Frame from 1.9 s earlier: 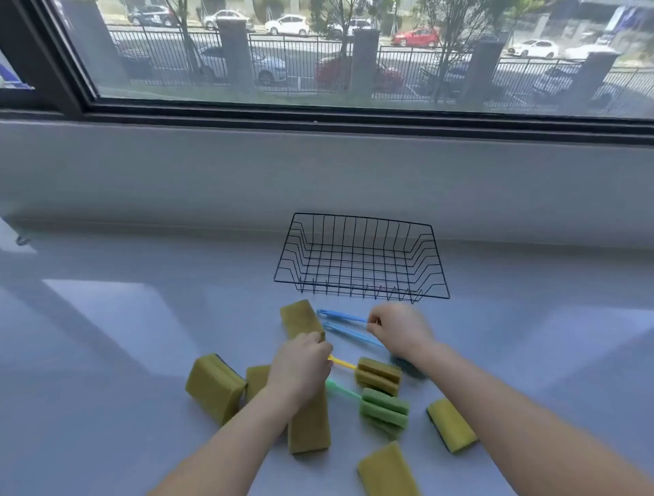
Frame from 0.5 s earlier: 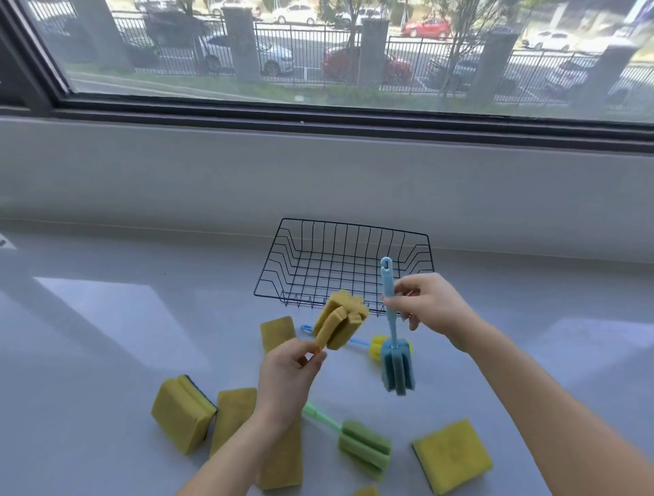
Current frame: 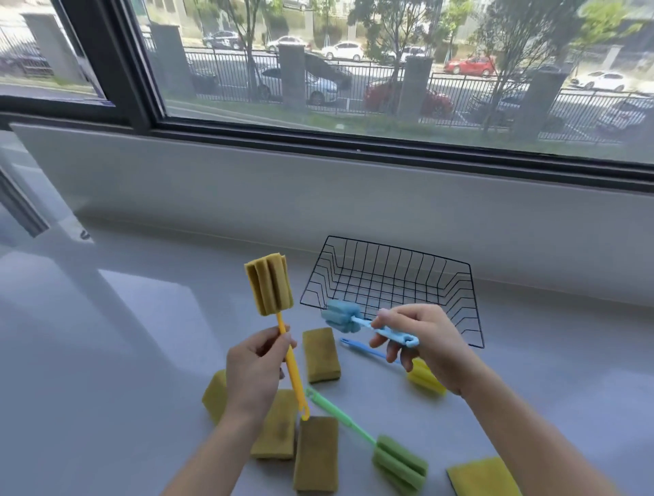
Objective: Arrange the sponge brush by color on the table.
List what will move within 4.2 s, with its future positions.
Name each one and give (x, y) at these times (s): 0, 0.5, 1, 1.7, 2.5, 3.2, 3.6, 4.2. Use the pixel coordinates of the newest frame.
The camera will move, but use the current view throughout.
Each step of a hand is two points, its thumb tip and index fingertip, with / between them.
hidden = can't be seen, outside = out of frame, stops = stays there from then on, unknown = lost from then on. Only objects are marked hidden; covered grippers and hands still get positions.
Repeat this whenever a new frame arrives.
brown sponge brush with orange handle: (282, 329) (134, 404) (93, 445) (93, 460) stops
blue sponge brush with light blue handle: (366, 323) (227, 348) (163, 419) (159, 430) (149, 433) stops
green sponge brush: (368, 438) (368, 438) (368, 438) (368, 438) (368, 438) (365, 437) (364, 442) (363, 413)
yellow sponge brush with blue handle: (399, 362) (399, 362) (399, 362) (399, 362) (399, 362) (401, 362) (403, 358) (418, 357)
left hand: (287, 334)/(293, 329) (139, 403)/(147, 411) (91, 455)/(72, 477) (82, 476)/(79, 463) (172, 425)/(169, 403) (347, 403)/(350, 389) (349, 430)/(356, 416) (357, 404)/(361, 396)
right hand: (380, 316)/(373, 331) (232, 387)/(232, 380) (161, 447)/(165, 444) (150, 467)/(166, 449) (210, 421)/(212, 410) (377, 357)/(374, 357) (380, 353)/(368, 343) (401, 350)/(391, 352)

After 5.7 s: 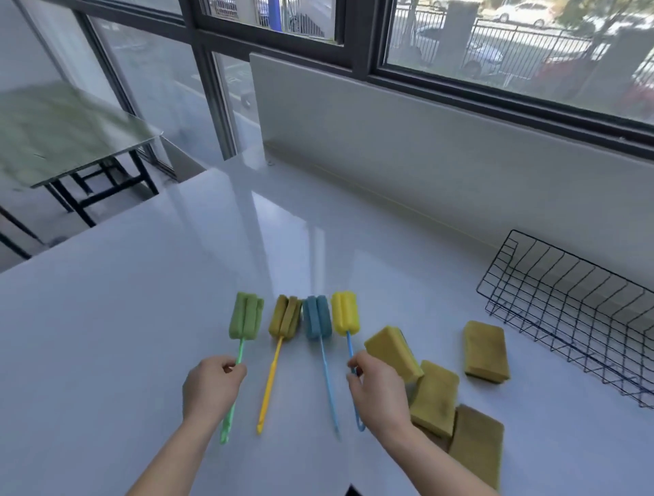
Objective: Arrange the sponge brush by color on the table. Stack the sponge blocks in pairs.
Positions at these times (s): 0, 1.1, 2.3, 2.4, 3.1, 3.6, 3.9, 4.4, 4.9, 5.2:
green sponge brush: (240, 354) (253, 354) (251, 350) (250, 350) (262, 335) stops
yellow sponge block with green pad: (477, 445) (477, 445) (477, 445) (477, 445) (477, 445) (477, 445) (480, 434) (584, 463) (619, 475) (590, 471)
left hand: (239, 367)/(231, 382) (253, 371)/(250, 377) (248, 365)/(248, 347) (249, 364)/(245, 346) (326, 373)/(326, 348) (491, 469)/(482, 428) (515, 471)/(496, 418) (586, 456)/(582, 437) (610, 464)/(602, 442) (566, 442)/(573, 443)
right hand: (352, 369)/(348, 364) (342, 388)/(334, 367) (340, 397)/(333, 368) (338, 395)/(332, 367) (378, 392)/(375, 365) outside/(599, 493) outside outside outside outside

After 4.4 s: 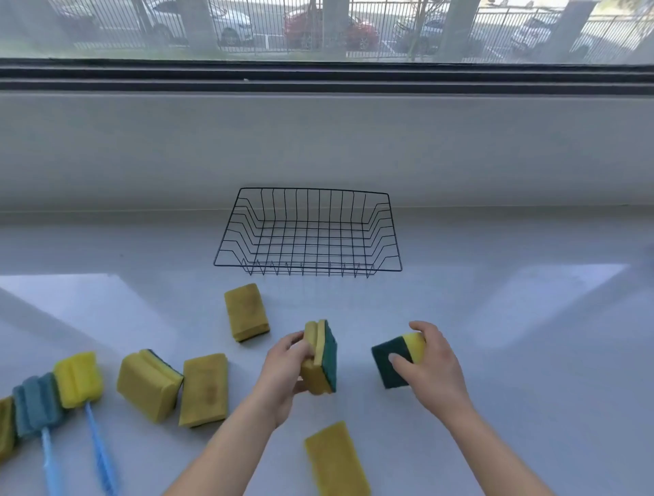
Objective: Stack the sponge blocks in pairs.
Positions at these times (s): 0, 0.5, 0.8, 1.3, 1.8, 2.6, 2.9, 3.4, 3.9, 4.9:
yellow sponge block with green pad: (319, 357) (346, 346) (332, 357) (347, 367) (396, 351) stops
bright yellow sponge block with dark green pad: (400, 359) (404, 354) (353, 343) (346, 340) (395, 319) stops
yellow sponge block with green pad: (246, 312) (246, 312) (246, 312) (246, 312) (246, 312) (246, 312) (245, 301) (270, 319) (281, 339) (293, 359)
yellow sponge block with green pad: (337, 462) (337, 462) (337, 462) (337, 462) (337, 462) (337, 462) (334, 467) (334, 416) (314, 334) (290, 330)
left hand: (311, 354)/(317, 336) (341, 341)/(338, 327) (315, 346)/(325, 341) (337, 336)/(347, 336) (387, 331)/(401, 320) (265, 318)/(257, 300) (278, 303)/(259, 282) (270, 318)/(267, 293) (265, 344)/(258, 332) (287, 333)/(288, 326)
right hand: (394, 357)/(408, 327) (409, 332)/(413, 311) (355, 318)/(355, 313) (360, 328)/(370, 319) (399, 322)/(400, 310) (311, 416)/(324, 386) (306, 450)/(328, 416) (322, 397)/(326, 360) (309, 349)/(326, 320) (296, 335)/(313, 328)

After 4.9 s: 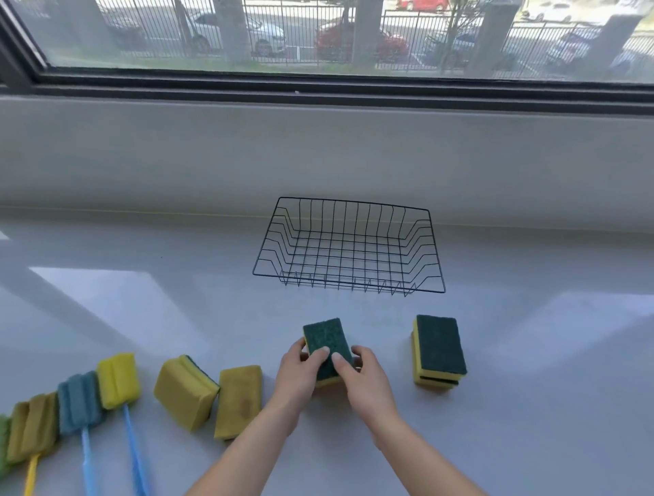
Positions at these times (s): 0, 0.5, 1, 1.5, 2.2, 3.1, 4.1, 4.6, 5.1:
yellow sponge block with green pad: (329, 377) (373, 372) (393, 374) (393, 372) (393, 372) (393, 372) (393, 372) (393, 372) (386, 370)
yellow sponge block with green pad: (328, 348) (373, 344) (393, 345) stops
yellow sponge block with green pad: (187, 392) (187, 392) (187, 392) (187, 392) (191, 393) (259, 376) (267, 406) (274, 400) (334, 376)
yellow sponge block with green pad: (238, 402) (238, 402) (238, 402) (238, 402) (230, 405) (303, 349) (253, 374) (269, 371) (336, 345)
left hand: (326, 350)/(326, 342) (371, 341)/(369, 334) (392, 340)/(391, 332) (335, 344)/(326, 319) (213, 363)/(178, 352) (258, 360)/(242, 336) (248, 383)/(248, 377) (263, 360)/(271, 368) (335, 345)/(319, 334)
right hand: (335, 353)/(350, 347) (447, 335)/(453, 320) (444, 345)/(453, 339) (435, 336)/(445, 314) (228, 428)/(240, 371) (327, 331)/(304, 343) (260, 368)/(275, 352) (274, 369)/(290, 364) (378, 348)/(386, 311)

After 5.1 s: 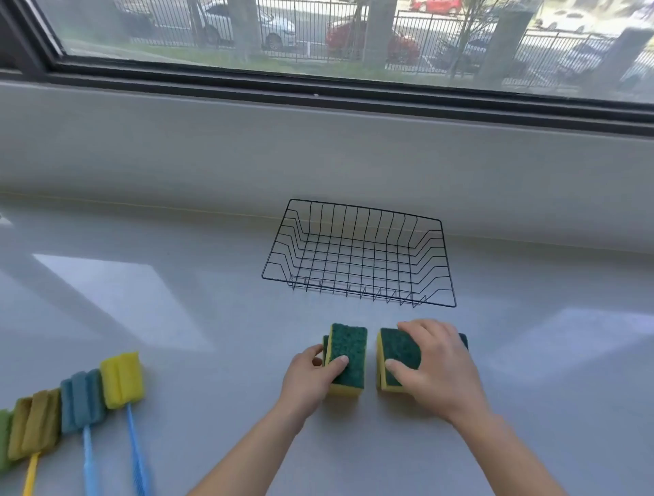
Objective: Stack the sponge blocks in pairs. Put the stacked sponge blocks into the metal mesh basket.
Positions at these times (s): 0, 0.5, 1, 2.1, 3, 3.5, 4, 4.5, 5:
yellow sponge block with green pad: (393, 384) (395, 386) (392, 383) (387, 385) (370, 369) (354, 332) (355, 283) (344, 254) (339, 257)
yellow sponge block with green pad: (401, 357) (400, 356) (397, 355) (392, 359) (376, 342) (364, 308) (363, 258) (348, 232) (342, 235)
yellow sponge block with green pad: (341, 387) (358, 383) (364, 376) (366, 383) (345, 370) (328, 316) (322, 264) (321, 247) (318, 251)
yellow sponge block with green pad: (346, 357) (362, 354) (365, 351) (364, 356) (341, 340) (320, 290) (317, 241) (319, 226) (319, 233)
left hand: (344, 356)/(326, 343) (361, 353)/(335, 337) (378, 385)/(357, 308) (365, 388)/(367, 322) (347, 374)/(342, 304) (324, 320)/(318, 253) (324, 264)/(316, 211) (323, 244)/(319, 203) (319, 251)/(320, 208)
right hand: (389, 362)/(397, 324) (394, 386)/(404, 327) (391, 396)/(393, 315) (397, 381)/(385, 324) (380, 375)/(372, 319) (363, 340)/(360, 280) (356, 281)/(360, 232) (339, 247)/(348, 215) (335, 250)/(341, 210)

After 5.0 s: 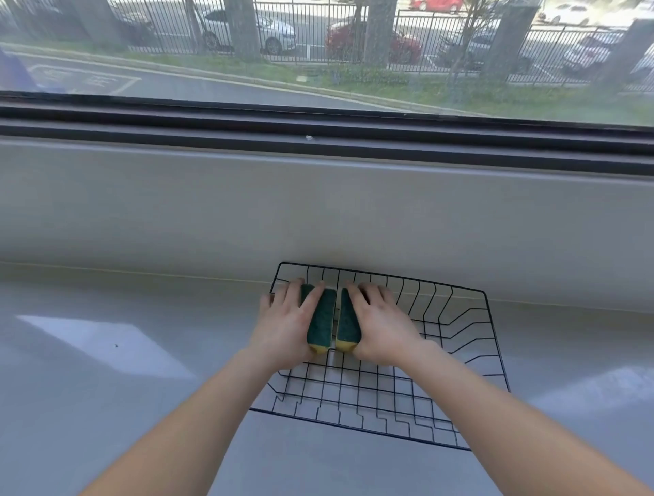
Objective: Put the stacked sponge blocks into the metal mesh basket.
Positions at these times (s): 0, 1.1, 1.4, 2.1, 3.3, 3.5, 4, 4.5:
yellow sponge block with green pad: hidden hidden hidden outside outside (487, 444) (434, 358) (412, 363)
bright yellow sponge block with dark green pad: outside outside outside outside (458, 399) (443, 355) (416, 321) (397, 322)
left hand: (320, 346)/(319, 282) (329, 356)/(304, 296) (352, 395)/(333, 332) outside (465, 423)/(438, 406) (446, 375)/(431, 364) (415, 346)/(397, 328) (405, 375)/(374, 336)
right hand: (341, 345)/(349, 283) (364, 360)/(380, 301) (417, 399)/(429, 342) outside (479, 415)/(476, 394) (455, 356)/(456, 346) (424, 317)/(434, 313) (415, 315)/(424, 318)

